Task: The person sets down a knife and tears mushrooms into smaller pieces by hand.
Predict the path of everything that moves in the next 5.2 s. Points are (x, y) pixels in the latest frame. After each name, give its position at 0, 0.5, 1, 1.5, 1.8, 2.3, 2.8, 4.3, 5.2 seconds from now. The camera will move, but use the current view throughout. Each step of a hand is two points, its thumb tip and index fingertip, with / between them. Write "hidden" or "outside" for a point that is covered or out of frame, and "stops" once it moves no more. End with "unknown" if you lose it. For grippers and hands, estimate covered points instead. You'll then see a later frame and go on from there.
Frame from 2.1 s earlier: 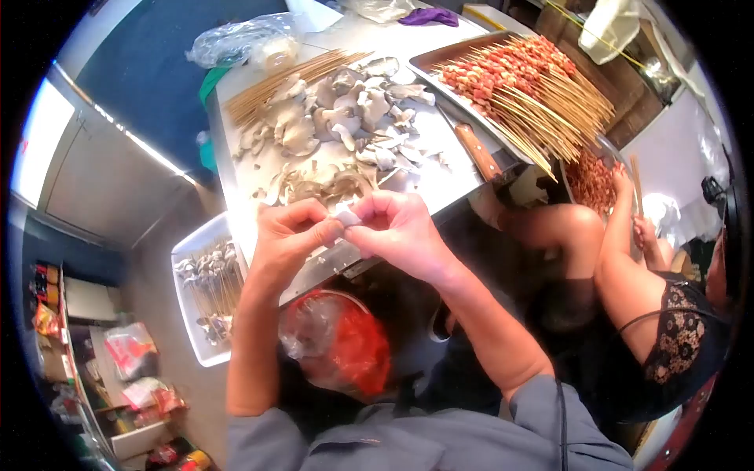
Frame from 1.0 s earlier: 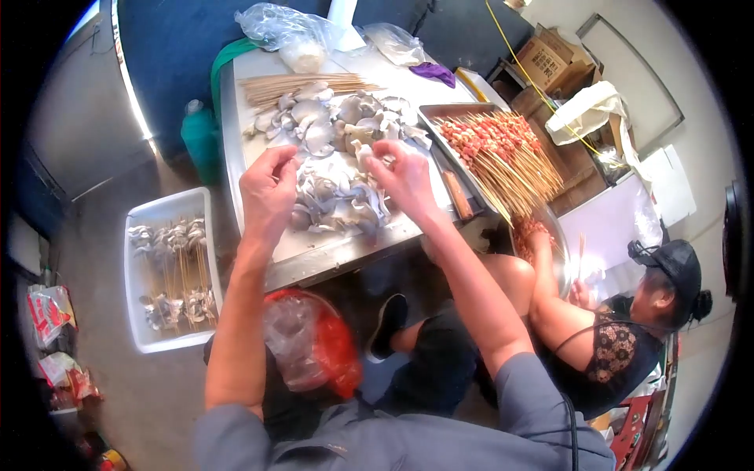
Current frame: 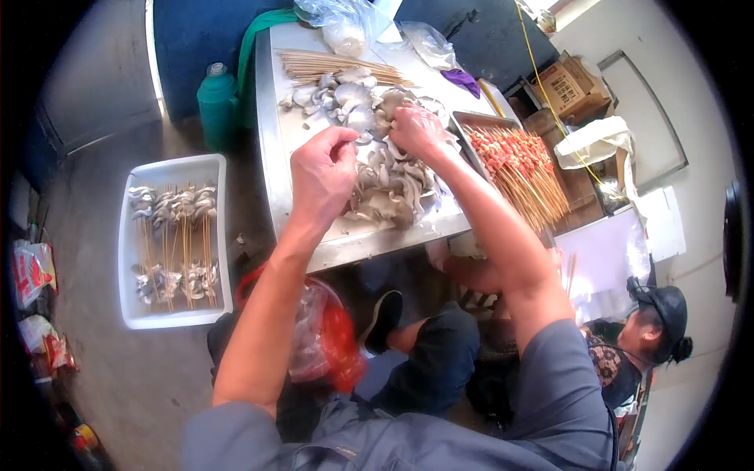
large grey oyster mushroom: (394, 106) (411, 119) (361, 126) (393, 164) (394, 174) (372, 171) (382, 187) (371, 176) (391, 182)
left hand: (350, 146)/(356, 138) (371, 143)/(376, 144) (350, 134)/(350, 128) (391, 171)/(392, 161) (390, 170)/(392, 166) (370, 152)/(376, 153) (385, 171)/(378, 178) (378, 158)/(375, 161) (386, 173)/(381, 178)
right hand: (398, 128)/(398, 121) (418, 128)/(420, 110) (383, 165)/(400, 141) (402, 172)/(401, 172) (407, 174)/(407, 178) (419, 162)/(419, 159) (401, 177)/(395, 171) (395, 170)/(408, 151) (394, 181)/(388, 181)

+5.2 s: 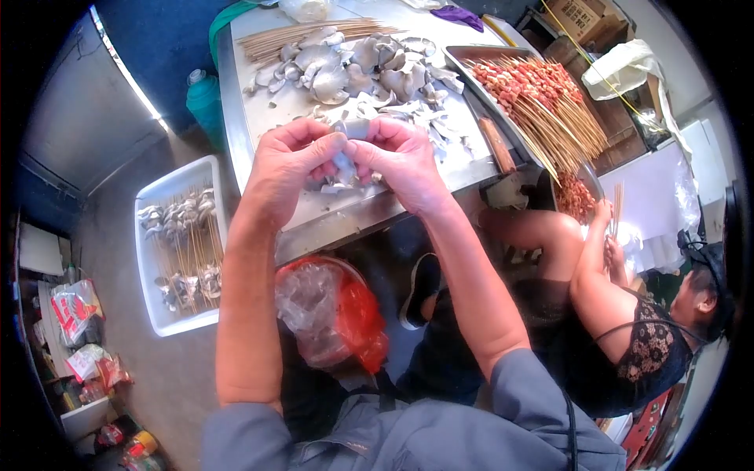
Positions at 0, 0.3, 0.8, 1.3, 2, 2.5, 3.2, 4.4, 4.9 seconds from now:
large grey oyster mushroom: (346, 144) (347, 140) (296, 116) hidden hidden hidden hidden hidden hidden
grey oyster mushroom: (330, 84) (330, 84) (330, 84) (330, 84) (309, 65) (304, 73) (288, 121) (301, 117) (310, 124)
left hand: (338, 135)/(337, 141) (335, 128)/(337, 137) (291, 110)/(296, 107) (273, 109)/(278, 97) (238, 110)/(240, 100) (258, 96)/(262, 91) (272, 102)/(281, 102) (276, 103)/(284, 103) (292, 110)/(294, 116)
right hand: (348, 142)/(347, 143) (350, 136)/(353, 140) (366, 120)/(369, 126) (387, 104)/(397, 92) (304, 90)/(329, 80) (317, 77)/(317, 69) (294, 106)/(298, 103) (304, 113)/(314, 112) (333, 91)/(337, 96)

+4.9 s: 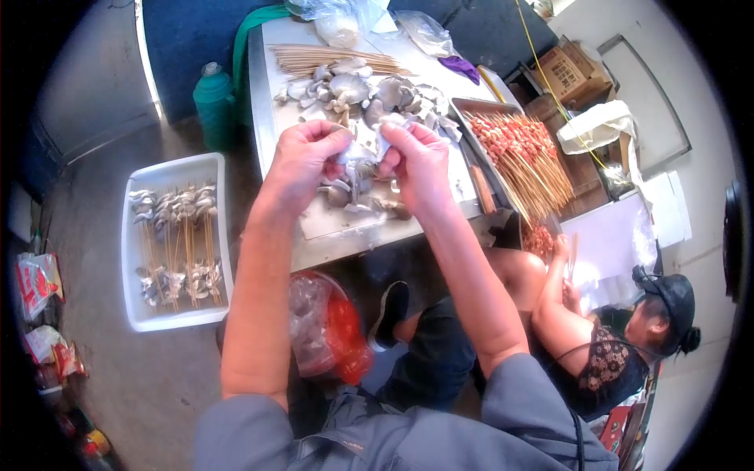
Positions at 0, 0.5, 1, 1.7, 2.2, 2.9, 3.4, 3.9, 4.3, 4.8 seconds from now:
waste bucket with red plastic liner: (325, 325) (325, 325) (325, 325) (298, 322) (316, 355) (169, 442) hidden (99, 417) (142, 424) (149, 437)
left hand: (347, 132)/(347, 138) (339, 127)/(342, 107) (247, 191)/(248, 185) (262, 329)/(251, 315) (269, 378)/(257, 355) outside unknown
right hand: (387, 126)/(387, 131) (412, 146)/(410, 139) (396, 309)/(393, 303) (383, 325)/(381, 322) (422, 307)/(416, 307) (383, 320)/(377, 318) (354, 333)/(354, 328) (353, 331)/(355, 326) (334, 344)/(337, 341) (321, 352)/(322, 345)

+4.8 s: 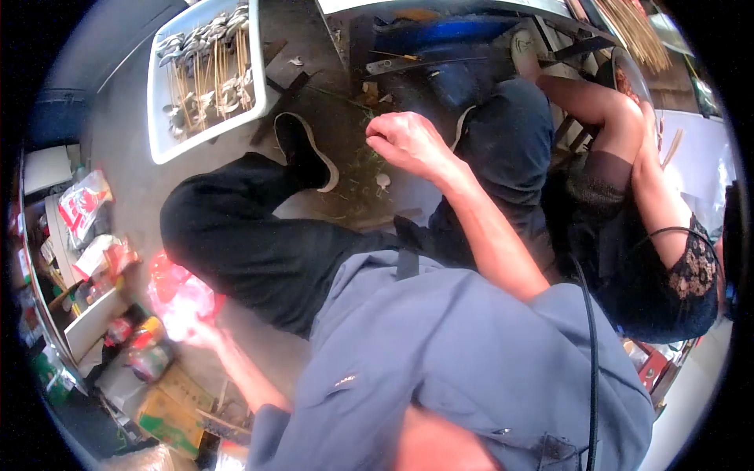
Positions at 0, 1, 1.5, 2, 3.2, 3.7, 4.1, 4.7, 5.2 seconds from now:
green vegetable scraps: (369, 162) (369, 162) (369, 162) (383, 157) (391, 112) (367, 159) (370, 155) (390, 141) (243, 125)
small pale mushroom scrap: (383, 180) (383, 180) (383, 180) hidden hidden hidden hidden hidden (216, 122)
left hand: (188, 312)/(181, 316) (371, 184)/(353, 163) (366, 186)/(361, 184) (386, 180)/(377, 178) (391, 130)/(384, 124) (374, 182)/(360, 180) (376, 178)/(367, 178) (387, 158)/(385, 154) (229, 144)/(235, 125)
right hand: (373, 142)/(375, 135) (440, 133)/(443, 123) (436, 141)/(442, 138) (426, 152)/(427, 147) (417, 174)/(419, 170) (418, 184)/(419, 177) (417, 186)/(418, 181) (422, 186)/(422, 182) (407, 199)/(414, 195)

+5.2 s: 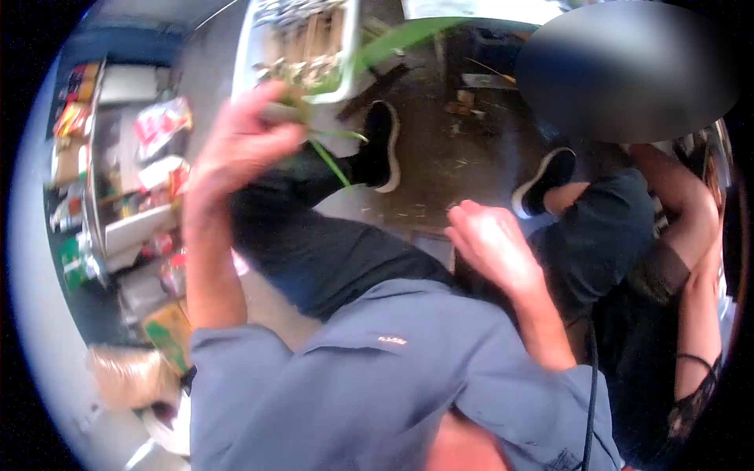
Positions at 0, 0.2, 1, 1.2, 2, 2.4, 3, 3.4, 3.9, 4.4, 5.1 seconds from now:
green vegetable scraps: (309, 118) (135, 183) (219, 257) hidden hidden hidden hidden hidden hidden hidden hidden
small pale mushroom scrap: (279, 113) (134, 208) hidden hidden hidden hidden hidden hidden hidden hidden hidden
left hand: (292, 133)/(301, 116) (152, 200)/(148, 193) (242, 239)/(244, 238) (246, 236)/(251, 236) (244, 75)/(260, 30) unknown
right hand: (456, 230)/(465, 229) (435, 232)/(447, 228) (430, 232)/(439, 230) (426, 232)/(432, 233) (429, 217)/(440, 212) (528, 91)/(532, 96) unknown

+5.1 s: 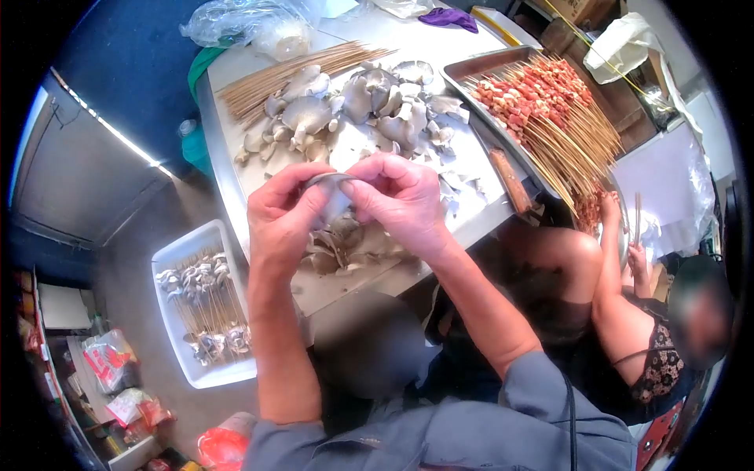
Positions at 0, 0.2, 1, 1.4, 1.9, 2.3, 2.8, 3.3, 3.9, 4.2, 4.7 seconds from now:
grey oyster mushroom: (331, 191) (309, 187) (328, 190) (310, 184) (339, 188) (305, 197) hidden hidden hidden hidden hidden
grey-brown oyster mushroom: (398, 130) (398, 130) (398, 130) (398, 130) (398, 130) (398, 130) (398, 130) (383, 131) (316, 167) (327, 179) (300, 180)
left hand: (327, 183)/(327, 169) (300, 169)/(305, 156) (312, 173)/(315, 164) (300, 172)/(305, 152) (326, 185)/(330, 177) (300, 177)/(304, 168) (283, 173)/(291, 160) (312, 184)/(313, 137) (310, 173)/(309, 152) (318, 178)/(320, 158) (297, 171)/(301, 158)
right hand: (347, 186)/(347, 182) (362, 174)/(362, 173) (346, 179)/(348, 174) (361, 162)/(370, 139) (345, 185)/(346, 181) (362, 181)/(364, 171) (412, 130)/(422, 125) (400, 128)/(405, 134) (363, 158)/(357, 167) (336, 169)/(335, 164) (355, 162)/(357, 163)

